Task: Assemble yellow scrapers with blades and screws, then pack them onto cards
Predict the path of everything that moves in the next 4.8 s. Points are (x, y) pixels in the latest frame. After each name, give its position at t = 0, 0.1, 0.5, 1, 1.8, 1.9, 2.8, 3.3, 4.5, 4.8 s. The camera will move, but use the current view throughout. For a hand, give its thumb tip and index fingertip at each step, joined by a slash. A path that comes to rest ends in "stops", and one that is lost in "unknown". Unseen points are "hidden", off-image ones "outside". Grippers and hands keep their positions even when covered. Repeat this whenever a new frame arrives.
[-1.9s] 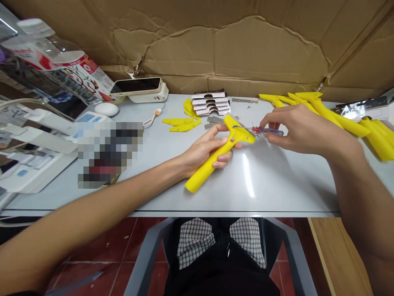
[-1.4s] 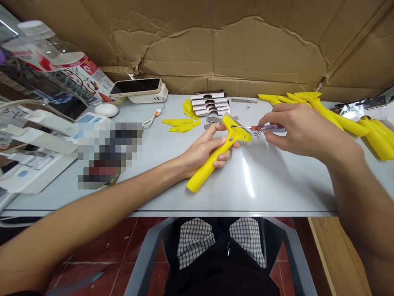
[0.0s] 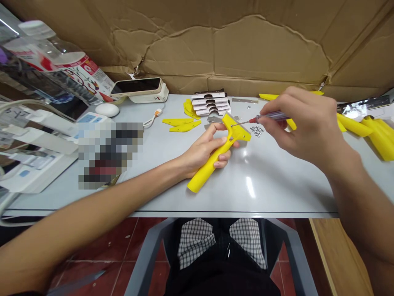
right hand: (265, 118)/(260, 120) (264, 120)/(260, 121) (267, 122)/(264, 119) (274, 121)/(267, 112) (274, 126)/(273, 118) (273, 122)/(274, 116) (267, 120)/(267, 114) (271, 125)/(267, 108) (270, 122)/(267, 119) (271, 127)/(265, 115)

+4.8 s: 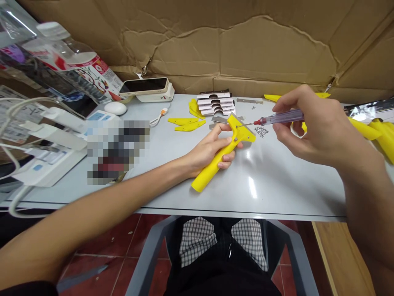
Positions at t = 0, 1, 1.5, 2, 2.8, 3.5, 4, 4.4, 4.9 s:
yellow scraper with blade: (224, 153) (223, 153) (224, 153) (224, 154) (224, 154) (224, 154) (224, 154) (225, 148) (224, 142)
screwdriver with clear and red handle: (270, 120) (269, 119) (271, 121) (272, 122) (272, 123) (271, 129) (263, 137) (282, 128) (282, 131)
left hand: (237, 139)/(230, 131) (234, 138)/(230, 131) (234, 138)/(229, 131) (234, 138)/(229, 132) (238, 139)/(229, 132) (239, 138)/(230, 132) (240, 138)/(234, 131) (235, 134)/(236, 131) (233, 126)/(229, 127)
right hand: (277, 129)/(272, 116) (277, 124)/(276, 115) (276, 127)/(272, 113) (272, 123)/(278, 119) (274, 124)/(274, 119) (269, 127)/(264, 124) (261, 139)/(260, 140) (281, 130)/(282, 131) (279, 132)/(281, 127)

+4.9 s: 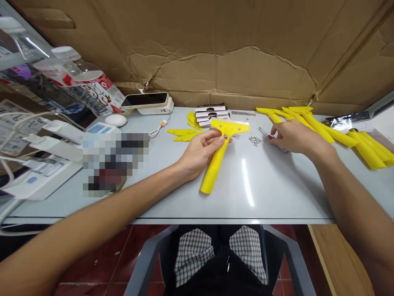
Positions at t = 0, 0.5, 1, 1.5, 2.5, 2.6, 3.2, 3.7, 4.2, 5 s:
yellow scraper with blade: (220, 151) (225, 152) (226, 151) (230, 153) (227, 155) (229, 154) (252, 125) (256, 122) (269, 112) (271, 110)
black and white packaging card: (210, 107) (210, 107) (210, 107) (210, 107) (210, 107) (210, 107) (211, 108) (208, 97) (228, 115) (242, 144)
left hand: (229, 137)/(225, 137) (230, 138)/(223, 136) (232, 142)/(226, 135) (233, 144)/(225, 130) (233, 143)/(215, 137) (227, 136)/(212, 134) (202, 108)/(199, 102) (201, 102)/(192, 93) (214, 123)/(212, 113) (232, 157)/(230, 132)
right hand: (271, 140)/(272, 136) (269, 141)/(270, 135) (225, 166)/(232, 168) (225, 169)/(224, 168) (220, 167)/(223, 163) (223, 163)/(226, 163) (253, 128)/(245, 123) (254, 126)/(248, 120) (265, 114)/(269, 108) (266, 111)/(273, 108)

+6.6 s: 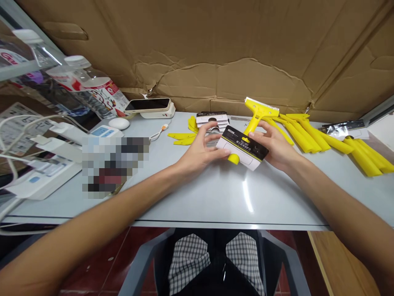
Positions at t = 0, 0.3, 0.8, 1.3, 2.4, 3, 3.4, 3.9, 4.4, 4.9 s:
yellow scraper with blade: (251, 126) (248, 130) (251, 134) (226, 161) (224, 148) (225, 153) (227, 153) (221, 154) (226, 173) (234, 176)
black and white packaging card: (242, 148) (238, 154) (239, 159) (235, 154) (225, 138) (222, 135) (224, 138) (215, 131) (223, 143) (230, 148)
left hand: (232, 152)/(221, 127) (237, 160)/(235, 150) (237, 164)/(233, 147) (236, 158)/(231, 142) (231, 144)/(221, 125) (226, 141)/(217, 126) (229, 143)/(221, 123) (217, 134)/(205, 120) (224, 145)/(220, 137) (230, 155)/(231, 153)
right hand: (245, 133)/(251, 127) (241, 138)/(248, 131) (271, 110)/(276, 114) (249, 128)/(253, 132) (223, 168)/(227, 152) (223, 168)/(224, 166) (226, 167)/(226, 168) (224, 173)/(224, 173) (230, 177)/(222, 158) (238, 161)/(231, 158)

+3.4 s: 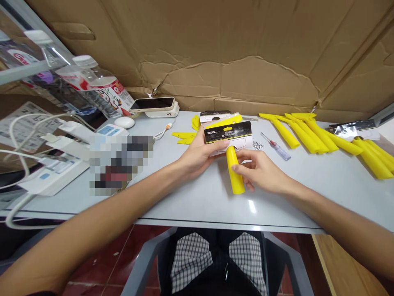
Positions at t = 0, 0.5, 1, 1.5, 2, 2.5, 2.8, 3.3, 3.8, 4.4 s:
yellow scraper with blade: (231, 153) (225, 154) (230, 173) (238, 177) (236, 175) (236, 175) (238, 174) (238, 174) (238, 174) (236, 180)
black and white packaging card: (228, 137) (219, 131) (227, 143) (234, 148) (234, 150) (234, 152) (234, 150) (234, 150) (234, 150) (235, 156)
left hand: (233, 142)/(225, 123) (221, 133)/(209, 119) (228, 145)/(224, 136) (234, 154)/(234, 153) (227, 160)/(234, 152) (226, 163)/(230, 147) (211, 159)/(215, 140) (215, 177)/(212, 159) stops
right hand: (230, 167)/(230, 167) (228, 173)/(228, 173) (234, 177)/(226, 158) (242, 161)/(234, 158) (244, 158)/(238, 156) (245, 159)/(241, 151) (254, 159)/(252, 148) (247, 179)/(252, 159) (247, 180)/(253, 159) (228, 177)/(242, 169)

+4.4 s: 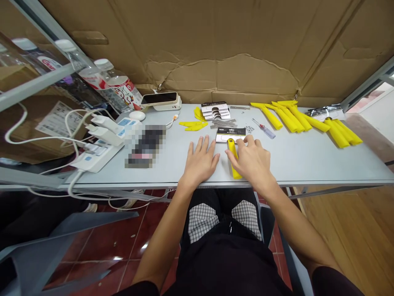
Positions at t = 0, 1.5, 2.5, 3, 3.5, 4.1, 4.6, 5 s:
yellow scraper with blade: (233, 151) (336, 143) (336, 127) (331, 127) (334, 124) stops
black and white packaging card: (231, 135) (325, 133) (325, 110) stops
yellow scraper body without blade: (297, 113) (297, 113) (297, 113) (297, 113) (274, 127) (239, 147) (232, 149) (232, 149)
left hand: (218, 154)/(215, 141) (216, 154)/(212, 143) (216, 154)/(212, 143) (216, 155)/(212, 143) (216, 155)/(213, 143) (217, 154)/(214, 142) (187, 100)/(195, 105) (170, 103)/(185, 104)
right hand: (226, 150)/(237, 146) (328, 146)/(323, 140) (324, 117)/(330, 111) (321, 114)/(321, 114) unknown

